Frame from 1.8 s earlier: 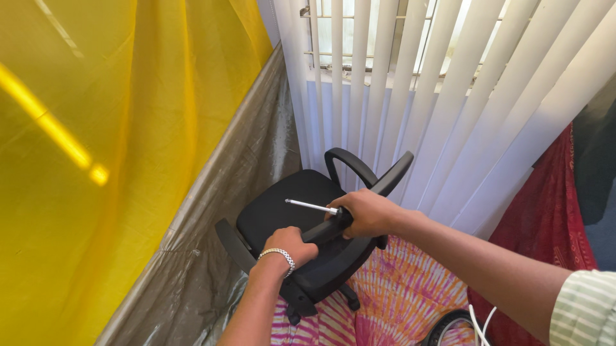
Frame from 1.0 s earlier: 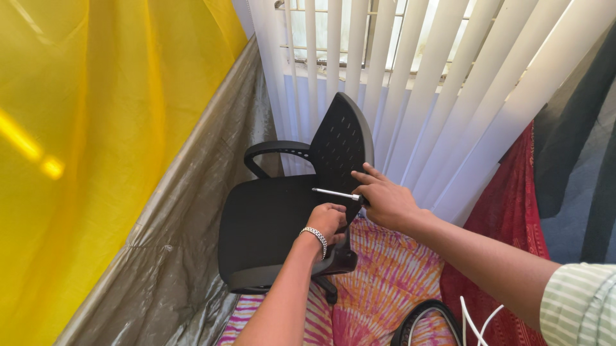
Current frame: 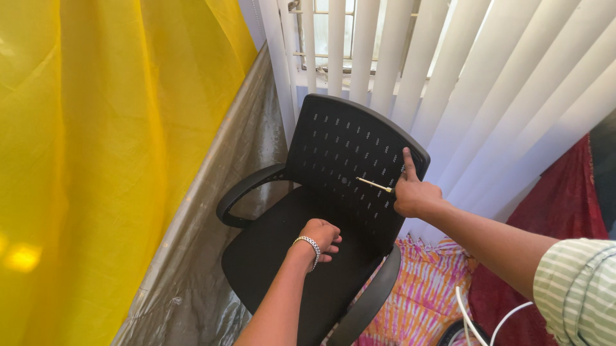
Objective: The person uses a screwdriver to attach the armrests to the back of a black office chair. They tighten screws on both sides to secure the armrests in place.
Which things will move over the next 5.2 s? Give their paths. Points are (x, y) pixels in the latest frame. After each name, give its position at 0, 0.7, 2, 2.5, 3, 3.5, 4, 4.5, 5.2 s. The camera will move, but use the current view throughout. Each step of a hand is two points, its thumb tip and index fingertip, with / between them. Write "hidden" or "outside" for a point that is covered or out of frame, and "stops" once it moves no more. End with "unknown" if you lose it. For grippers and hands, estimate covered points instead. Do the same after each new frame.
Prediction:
black office chair: (322, 216) (311, 194) (315, 191) (312, 187) (313, 181) (319, 186) stops
black-handled screwdriver: (390, 190) (368, 140) (357, 127) (362, 129) (364, 122) (365, 147) (331, 179) (332, 201) (349, 238)
left hand: (336, 230)/(339, 235) (329, 175)/(331, 179) (262, 119)/(250, 112) (261, 115)/(241, 95) (264, 116)/(241, 97) (303, 146)/(286, 136) (325, 166)/(332, 167) (328, 186)/(329, 187) (342, 226)/(347, 225)
right hand: (405, 203)/(408, 169) (379, 151)/(377, 128) (347, 134)/(355, 115) (347, 134)/(366, 119) (350, 124)/(368, 112) (350, 146)/(360, 146) (317, 184)/(318, 185) (325, 219)/(328, 219) (344, 252)/(343, 252)

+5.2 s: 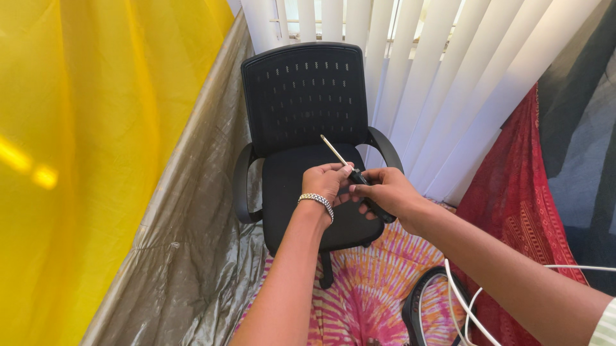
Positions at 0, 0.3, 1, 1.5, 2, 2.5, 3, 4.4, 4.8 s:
black-handled screwdriver: (355, 176) (351, 189) (339, 241) (340, 265) (332, 250) (331, 206) (340, 172) (322, 107) (356, 70)
left hand: (348, 165)/(352, 166) (344, 178)/(349, 179) (341, 229)/(333, 235) (339, 253)/(332, 255) (327, 243)/(329, 238) (328, 199)/(328, 197) (337, 166)/(336, 168) (322, 98)/(319, 103) (328, 72)/(330, 75)
right hand: (352, 187)/(350, 189) (348, 201)/(347, 202) (335, 261)/(332, 262) (334, 286)/(331, 288) (327, 269)/(324, 273) (328, 222)/(325, 225) (337, 186)/(334, 190) (318, 117)/(317, 123) (349, 75)/(351, 78)

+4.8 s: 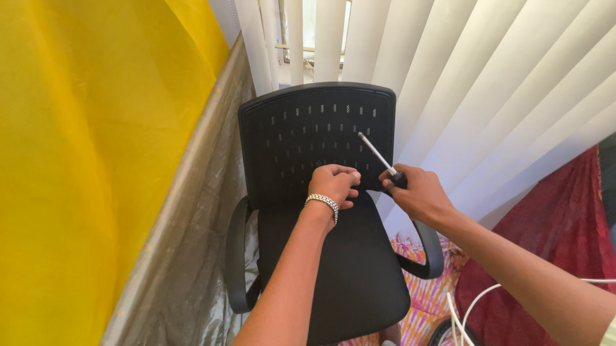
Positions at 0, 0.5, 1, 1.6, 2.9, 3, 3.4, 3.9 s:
black office chair: (322, 210) (307, 208) (304, 209) (307, 205) (341, 257) (340, 260) (334, 290) (337, 299)
black-handled screwdriver: (395, 174) (398, 114) (404, 116) (421, 129) outside outside outside outside
left hand: (356, 177)/(357, 175) (380, 123)/(364, 107) (393, 119)/(377, 99) (410, 136)/(401, 117) outside/(446, 344) outside outside outside
right hand: (386, 183)/(386, 181) (394, 126)/(386, 108) (404, 130)/(394, 112) (420, 141)/(418, 122) outside outside outside outside

